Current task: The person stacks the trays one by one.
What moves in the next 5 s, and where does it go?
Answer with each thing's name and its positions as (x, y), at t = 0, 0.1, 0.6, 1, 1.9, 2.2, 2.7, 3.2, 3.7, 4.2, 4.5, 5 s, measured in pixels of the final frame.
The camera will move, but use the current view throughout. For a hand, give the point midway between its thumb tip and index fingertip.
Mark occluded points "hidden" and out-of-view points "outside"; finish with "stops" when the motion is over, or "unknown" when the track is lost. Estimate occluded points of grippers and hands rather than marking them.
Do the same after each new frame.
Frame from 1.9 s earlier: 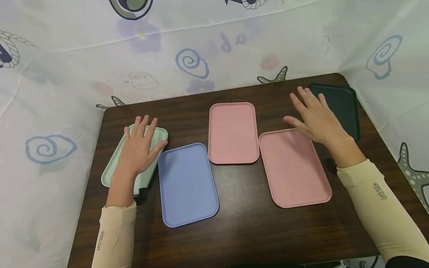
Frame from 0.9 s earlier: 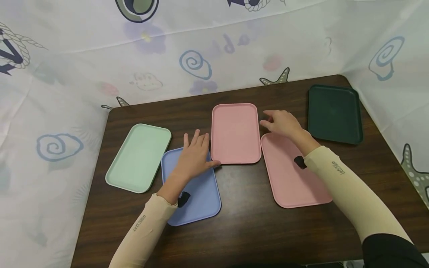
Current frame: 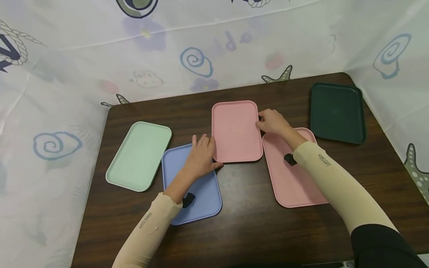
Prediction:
pink tray: (237, 131) (236, 130) (232, 127) (234, 124) stops
pink tray: (292, 171) (292, 171) (292, 171) (292, 171) (292, 171) (292, 171) (292, 171) (292, 171) (292, 171) (297, 160) stops
left hand: (213, 150) (212, 150) (209, 147) (211, 144) (209, 145) (209, 145) (211, 144) (253, 164) (264, 173) stops
right hand: (252, 119) (250, 117) (246, 113) (247, 110) (243, 110) (243, 111) (271, 110) (318, 143) (315, 164) (315, 164) stops

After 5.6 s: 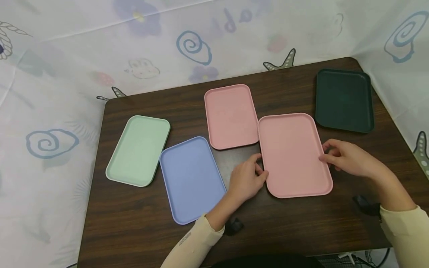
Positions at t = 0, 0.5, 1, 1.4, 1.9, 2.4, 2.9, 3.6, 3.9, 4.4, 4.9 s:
pink tray: (294, 155) (278, 147) (256, 134) (242, 124) (232, 115) stops
left hand: (259, 163) (242, 155) (222, 143) (210, 134) (203, 125) (202, 123) (203, 124) (202, 123) (202, 123) (197, 128) (173, 150)
right hand: (314, 155) (298, 147) (275, 134) (261, 123) (251, 114) (248, 111) (248, 112) (248, 111) (249, 111) (253, 115) (253, 126)

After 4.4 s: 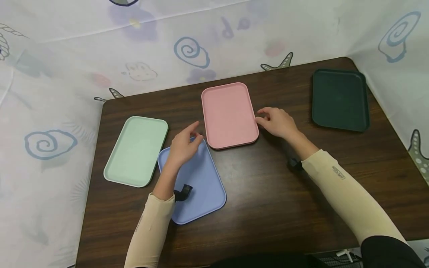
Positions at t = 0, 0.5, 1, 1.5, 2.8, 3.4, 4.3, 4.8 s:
blue tray: (192, 179) (192, 179) (192, 179) (190, 177) (193, 177) (195, 165) (218, 132) (225, 119)
left hand: (195, 129) (171, 151) (158, 186) (162, 192) (163, 193) (164, 181) (186, 143) (194, 129)
right hand: (250, 116) (250, 127) (227, 159) (211, 174) (212, 174) (215, 161) (239, 133) (245, 122)

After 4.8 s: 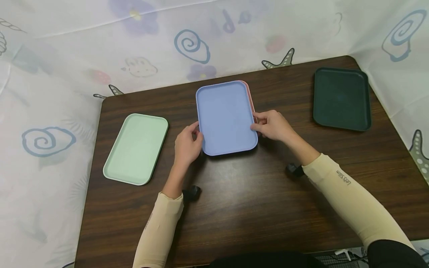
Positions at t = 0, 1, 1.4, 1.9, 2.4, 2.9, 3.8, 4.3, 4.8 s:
blue tray: (226, 118) (231, 111) stops
left hand: (194, 127) (200, 118) (200, 119) (200, 119) (200, 120) (200, 124) (106, 152) (97, 165) (103, 169)
right hand: (246, 120) (250, 113) (249, 112) (248, 112) (248, 113) (248, 112) (186, 150) (164, 168) (159, 166)

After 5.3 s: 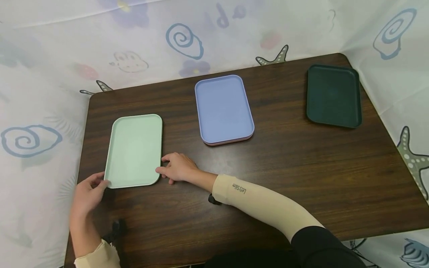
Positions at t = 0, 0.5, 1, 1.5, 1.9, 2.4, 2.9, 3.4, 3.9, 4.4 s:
mint green tray: (134, 150) (139, 155) (143, 153) (142, 139) (151, 132) (177, 125) (205, 116) (221, 106) stops
left hand: (101, 177) (111, 185) (116, 184) (116, 176) (123, 168) (149, 158) (176, 147) (193, 134) (196, 130) (196, 130)
right hand: (153, 164) (161, 163) (165, 157) (170, 147) (181, 142) (205, 137) (231, 131) (245, 121) (246, 116) (246, 117)

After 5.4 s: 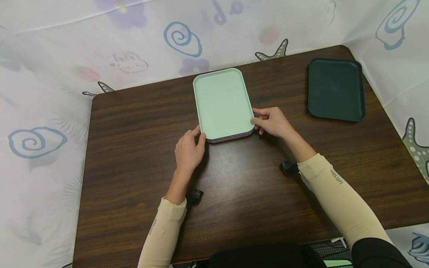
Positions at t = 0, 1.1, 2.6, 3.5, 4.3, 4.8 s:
dark green tray: (336, 89) (336, 89) (337, 89) (332, 94) (328, 89) (312, 86)
left hand: (197, 129) (215, 144) (306, 111) (297, 113) (292, 112) (278, 114)
right hand: (246, 115) (295, 112) (357, 110) (351, 116) (347, 115) (334, 116)

